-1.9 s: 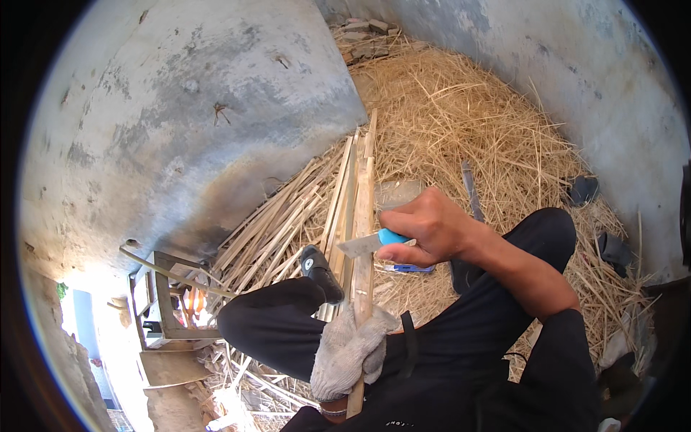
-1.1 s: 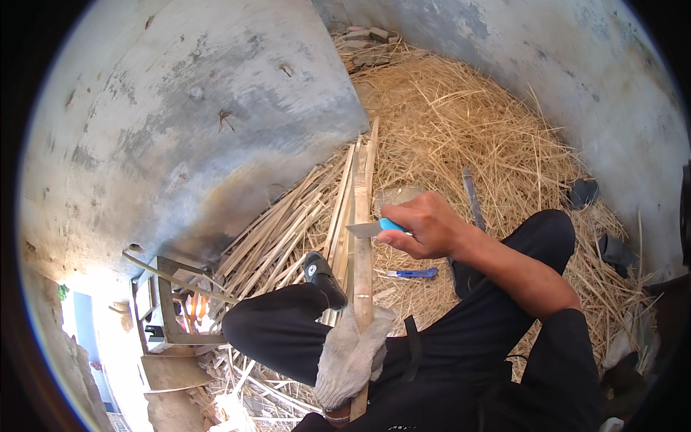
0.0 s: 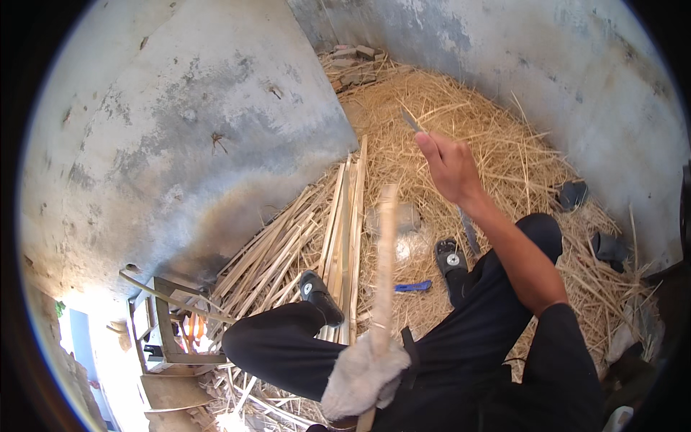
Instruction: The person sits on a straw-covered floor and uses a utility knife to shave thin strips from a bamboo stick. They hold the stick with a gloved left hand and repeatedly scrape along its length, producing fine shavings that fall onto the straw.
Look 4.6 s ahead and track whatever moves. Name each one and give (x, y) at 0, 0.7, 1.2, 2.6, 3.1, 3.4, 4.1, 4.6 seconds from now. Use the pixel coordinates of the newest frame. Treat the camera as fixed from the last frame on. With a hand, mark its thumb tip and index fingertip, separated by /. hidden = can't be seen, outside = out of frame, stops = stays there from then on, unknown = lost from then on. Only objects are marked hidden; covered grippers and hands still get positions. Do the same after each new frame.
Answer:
bamboo stick: (382, 309) (377, 311) (347, 307) (362, 312) (340, 310) (343, 307) (343, 316) (342, 304)
light blue utility knife: (424, 136) (414, 147) (370, 262) (379, 194) (356, 270) (359, 262) (374, 213) (357, 251)
left hand: (399, 354)/(392, 359) (377, 364)/(367, 380) (359, 326)/(361, 345) (365, 325)/(371, 341) (330, 315)/(352, 328) (331, 313)/(351, 326) (333, 325)/(353, 340) (333, 315)/(352, 331)
right hand: (413, 146)/(422, 164) (398, 158)/(416, 176) (361, 266)/(379, 253) (372, 214)/(380, 209) (355, 274)/(365, 265) (357, 269)/(367, 259) (375, 223)/(385, 218) (351, 267)/(373, 252)

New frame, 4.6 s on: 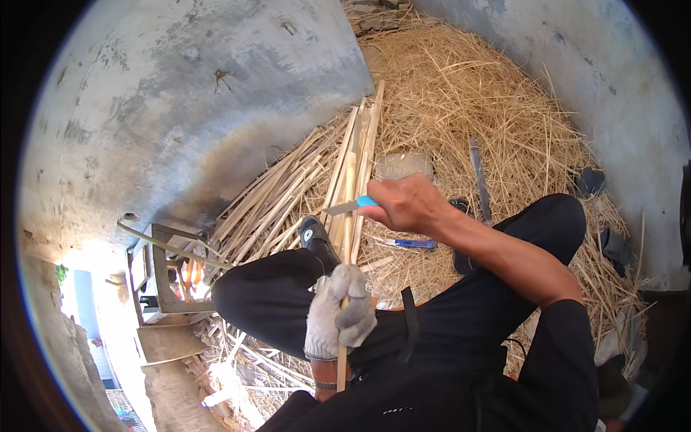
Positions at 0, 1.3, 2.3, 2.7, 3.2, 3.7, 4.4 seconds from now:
bamboo stick: (345, 262) (343, 272) (341, 277) (357, 280) (335, 261) (362, 258) (366, 259)
light blue utility knife: (366, 202) (375, 206) (375, 215) (410, 135) (418, 157) (391, 199) (440, 130)
left hand: (334, 273)/(354, 295) (332, 288)/(353, 312) (342, 298)/(352, 318) (359, 302)/(361, 322) (355, 265)/(360, 267) (372, 276)/(386, 281) (367, 275)/(380, 301)
right hand: (358, 220)/(384, 205) (371, 207)/(394, 198) (369, 225)/(393, 210) (392, 151)/(416, 156) (402, 167)/(423, 167) (379, 216)/(403, 203) (422, 138)/(437, 147)

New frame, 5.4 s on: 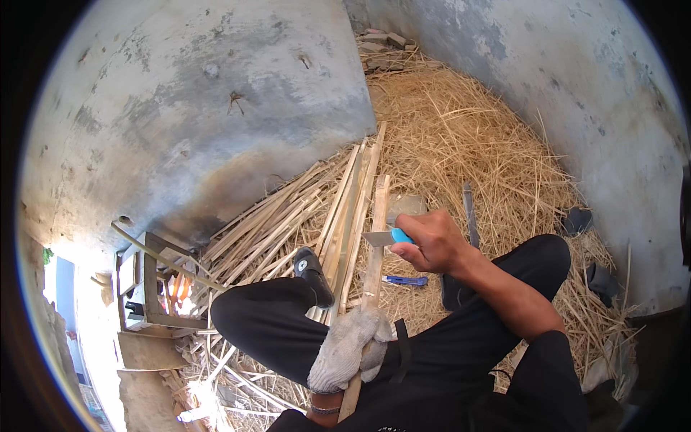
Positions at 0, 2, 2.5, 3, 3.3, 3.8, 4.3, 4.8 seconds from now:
bamboo stick: (371, 295) (356, 286) (349, 300) (380, 315) (353, 303) (383, 294) (372, 296) (362, 282)
light blue utility knife: (399, 235) (388, 192) (415, 186) (478, 142) (434, 179) (429, 203) (425, 231) (385, 234)
left hand: (369, 311)/(383, 333) (358, 300)/(370, 327) (339, 306)/(355, 335) (380, 350)/(382, 370) (367, 311)/(379, 322) (397, 314)/(404, 325) (372, 311)/(391, 329) (356, 260)/(376, 278)
right hand: (386, 249)/(411, 239) (383, 184)/(406, 186) (406, 190)/(420, 199) (473, 137)/(477, 160) (424, 182)/(436, 197) (407, 210)/(400, 220) (407, 252)/(398, 240) (380, 244)/(390, 233)

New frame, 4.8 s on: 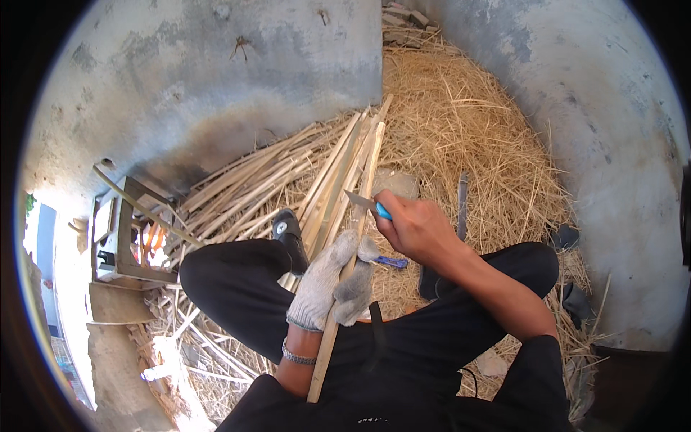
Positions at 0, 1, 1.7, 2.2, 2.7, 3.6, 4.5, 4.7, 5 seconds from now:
bamboo stick: (350, 259) (346, 270) (371, 259) (333, 253) (409, 285) (415, 326) (330, 269) (254, 244) (238, 146)
light blue utility knife: (381, 210) (380, 221) (407, 211) (453, 193) (467, 244) (444, 305) (396, 192) (384, 206) (374, 213)
left hand: (346, 234)/(366, 257) (334, 260)/(350, 265) (364, 277)/(350, 261) (363, 345)/(310, 265) (351, 386)/(331, 367) (380, 431)/(361, 403) (396, 417)/(412, 384) (360, 345)/(336, 295) (252, 130)/(268, 134)
right hand: (374, 220)/(386, 209) (373, 220)/(382, 216) (392, 194)/(395, 223) (447, 157)/(448, 187) (453, 238)/(449, 242) (431, 314)/(440, 296) (397, 164)/(386, 169) (391, 181)/(383, 188) (377, 185)/(374, 195)

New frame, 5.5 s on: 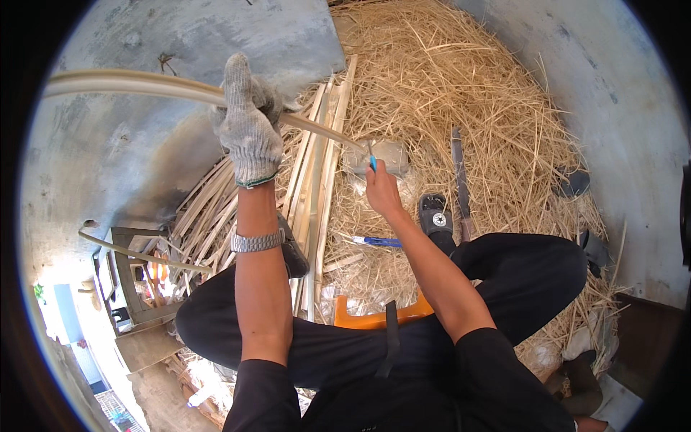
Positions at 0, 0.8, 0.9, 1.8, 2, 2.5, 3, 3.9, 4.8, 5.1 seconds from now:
bamboo stick: (216, 96) (205, 117) (203, 117) (183, 164) (174, 167) (179, 177) (181, 160) (290, 215) (315, 178) (315, 193)
light blue utility knife: (374, 164) (356, 168) (354, 167) (348, 166) (342, 159) (349, 164) (365, 170) (337, 118) (352, 138) (413, 31)
left hand: (242, 59)/(245, 104) (234, 82)/(236, 116) (234, 83)/(235, 114) (198, 132)/(205, 160) (187, 134)/(199, 162) (197, 143)/(205, 172) (199, 132)/(210, 163) (348, 428)/(343, 380) (321, 212)/(332, 210) (330, 239)/(340, 233)
right hand: (367, 168)/(372, 169) (350, 172)/(353, 171) (349, 172)/(354, 170) (344, 174)/(351, 171) (344, 169)/(349, 163) (352, 177)/(355, 176) (359, 184)/(364, 179) (319, 104)/(309, 126) (353, 150)/(367, 131) (404, 47)/(419, 54)

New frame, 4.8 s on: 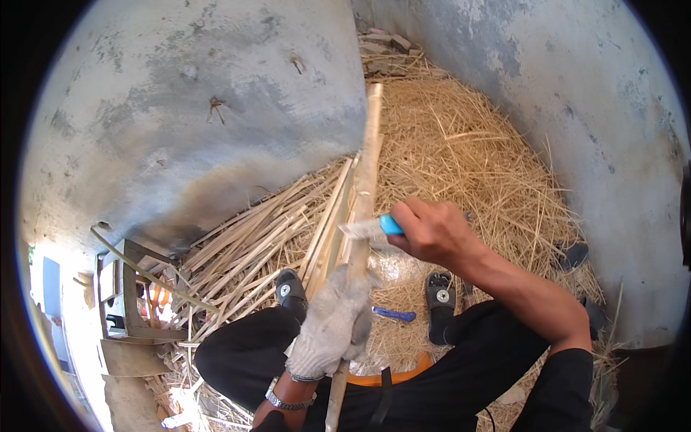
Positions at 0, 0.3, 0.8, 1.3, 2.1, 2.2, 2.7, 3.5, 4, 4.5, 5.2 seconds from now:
bamboo stick: (358, 255) (356, 266) (356, 290) (361, 302) (401, 311) (375, 301) (365, 304) (383, 315) (370, 318) (371, 312) (387, 313)
light blue utility knife: (390, 225) (445, 130) (386, 272) (457, 123) (460, 184) (426, 221) (390, 276) (404, 278) (481, 140) (404, 268) (438, 235)
left hand: (362, 282)/(368, 281) (364, 304)/(372, 301) (352, 327)/(369, 327) (356, 337)/(372, 345) (381, 369)/(391, 382) (361, 363)/(378, 376) (340, 336)/(366, 361) (359, 338)/(375, 372) (353, 342)/(373, 372) (350, 326)/(363, 367) (379, 347)/(399, 346)
right hand: (389, 235)/(403, 221) (436, 144)/(447, 151) (375, 295)/(397, 267) (447, 134)/(461, 142) (441, 195)/(460, 200) (407, 236)/(431, 229) (373, 299)/(406, 277) (391, 294)/(422, 275) (473, 144)/(481, 167) (393, 283)/(422, 271) (422, 249)/(443, 238)

